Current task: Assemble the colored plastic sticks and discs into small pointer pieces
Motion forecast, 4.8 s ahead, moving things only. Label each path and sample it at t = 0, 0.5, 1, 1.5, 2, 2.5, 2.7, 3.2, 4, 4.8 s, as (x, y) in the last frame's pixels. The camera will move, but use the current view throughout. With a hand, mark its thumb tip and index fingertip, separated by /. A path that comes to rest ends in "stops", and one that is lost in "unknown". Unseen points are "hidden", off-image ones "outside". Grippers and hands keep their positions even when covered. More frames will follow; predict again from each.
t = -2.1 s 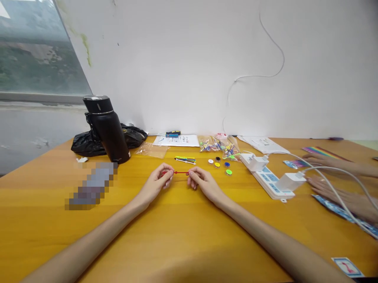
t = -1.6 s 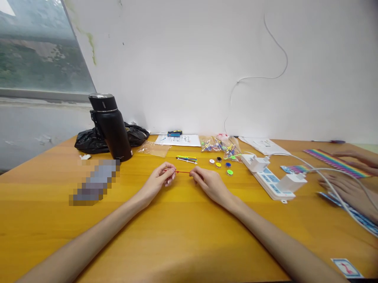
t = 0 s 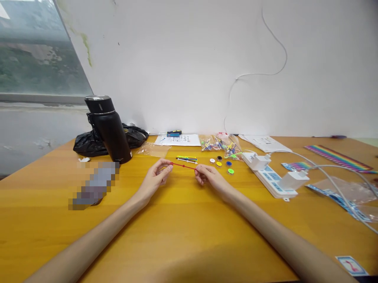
red plastic disc: hidden hidden hidden hidden hidden hidden hidden (174, 171) (198, 157) (194, 158)
left hand: (174, 167)/(171, 167) (172, 166)/(170, 172) (174, 169)/(173, 170) (173, 168)/(172, 170) (172, 169)/(175, 174) (172, 174)/(175, 174) (170, 181)/(174, 172) (178, 174)/(180, 170) (178, 174)/(182, 176) (178, 176)/(183, 177)
right hand: (195, 166)/(197, 176) (195, 169)/(194, 172) (196, 168)/(195, 171) (196, 167)/(196, 178) (196, 165)/(194, 173) (193, 160)/(194, 170) (194, 160)/(195, 169) (179, 181)/(177, 171) (196, 159)/(198, 156) (195, 160)/(192, 156)

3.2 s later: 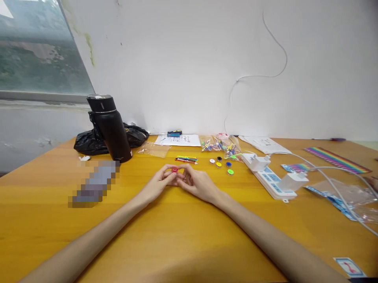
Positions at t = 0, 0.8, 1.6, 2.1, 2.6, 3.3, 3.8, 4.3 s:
red plastic disc: (175, 170) (198, 157) (195, 157) (195, 158) (200, 160) (221, 147) hidden hidden
left hand: (179, 174)/(180, 170) (178, 173)/(182, 176) (179, 175)/(183, 176) (179, 176)/(184, 177) (180, 177)/(184, 178) (180, 179)/(185, 181) (181, 181)/(185, 183) (181, 182)/(185, 183)
right hand: (180, 181)/(178, 170) (196, 159)/(199, 156) (196, 160)/(193, 155) (194, 160)/(196, 157) (195, 160)/(203, 163) (224, 145)/(220, 151) (236, 156)/(237, 151) (238, 163)/(235, 162)

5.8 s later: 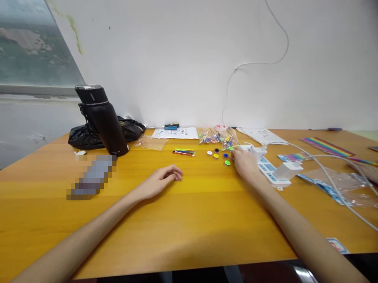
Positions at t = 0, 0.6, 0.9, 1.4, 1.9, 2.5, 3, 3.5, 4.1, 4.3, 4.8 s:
right hand: (236, 156)/(234, 158) (235, 154)/(233, 153) (241, 150)/(241, 149) (248, 150)/(251, 152) (247, 150)/(250, 153) (245, 150)/(249, 153) (249, 149)/(251, 151) (246, 150)/(249, 153) (256, 139)/(253, 141) (248, 143)/(246, 145) (249, 153)/(261, 150)

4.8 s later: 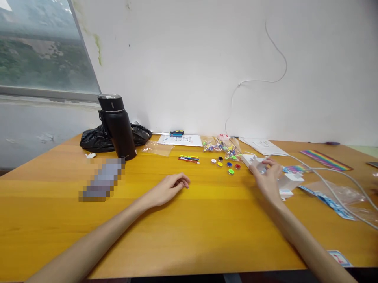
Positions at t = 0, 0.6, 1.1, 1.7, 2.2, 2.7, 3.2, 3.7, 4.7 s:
red plastic stick: (188, 160) (188, 160) (188, 160) (188, 160) (188, 160) (188, 160) (188, 160) (188, 157) (175, 164)
red plastic disc: (237, 167) (237, 167) (237, 167) (237, 167) (237, 167) (237, 167) (192, 185) (179, 167) (176, 164)
left hand: (186, 183)/(191, 185) (187, 183)/(192, 186) (186, 184)/(192, 186) (187, 184)/(192, 186) (187, 184)/(192, 186) (187, 183)/(192, 186) (194, 187)/(194, 184) (182, 168)/(180, 166) (179, 165)/(177, 163)
right hand: (252, 163)/(263, 161) (253, 155)/(255, 154) (256, 155)/(258, 154) (266, 151)/(284, 155) (264, 157)/(270, 154) (236, 166)/(235, 164) (196, 177)/(194, 177) (195, 158)/(195, 159) (182, 169)/(182, 170)

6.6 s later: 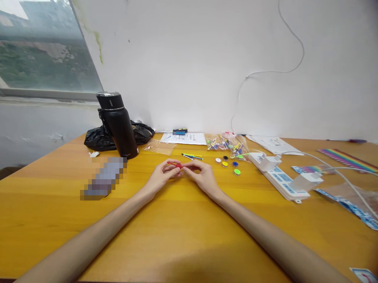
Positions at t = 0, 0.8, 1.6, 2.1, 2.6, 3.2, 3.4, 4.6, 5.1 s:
red plastic stick: (179, 165) (177, 166) (182, 157) (183, 167) (162, 154) (153, 158) (154, 157) (151, 161) (151, 161)
red plastic disc: (179, 166) (178, 166) (182, 156) (183, 165) (162, 155) (154, 158) stops
white plastic disc: (218, 160) (218, 160) (218, 160) (218, 160) (218, 160) hidden hidden (179, 171) (179, 171)
left hand: (183, 168)/(180, 164) (180, 166)/(178, 160) (179, 165)/(180, 165) (182, 168)/(181, 163) (165, 156)/(164, 154) (153, 160)/(153, 161) (153, 158)/(152, 157) (182, 171)/(183, 170) (182, 171)/(183, 171)
right hand: (184, 167)/(181, 167) (182, 169)/(184, 170) (183, 169)/(180, 176) (178, 181)/(178, 188) (177, 180)/(178, 188) (215, 160)/(214, 158) (213, 160)/(211, 159) (199, 163)/(197, 163) (203, 161)/(202, 163)

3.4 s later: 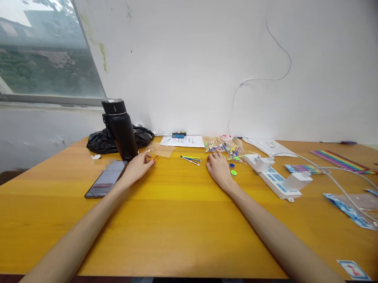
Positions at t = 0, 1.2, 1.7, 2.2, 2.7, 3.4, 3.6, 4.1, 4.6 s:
white plastic stick: (191, 161) (194, 159) (192, 161) (184, 161) (179, 171) (180, 172) (181, 171) (180, 173) (180, 169)
left hand: (153, 160)/(151, 159) (181, 172)/(181, 172) (181, 172)/(181, 172) (180, 172)/(181, 170) (183, 173)/(182, 172) (184, 175)/(184, 171) (184, 174)/(186, 171) (185, 175)/(188, 172) (181, 169)/(182, 166)
right hand: (210, 161)/(208, 161) (197, 164)/(195, 165) (201, 163)/(200, 165) (192, 165)/(188, 165) (185, 174)/(184, 176) (184, 173)/(185, 177) (184, 174)/(185, 176) (183, 175)/(181, 177) (188, 168)/(189, 173)

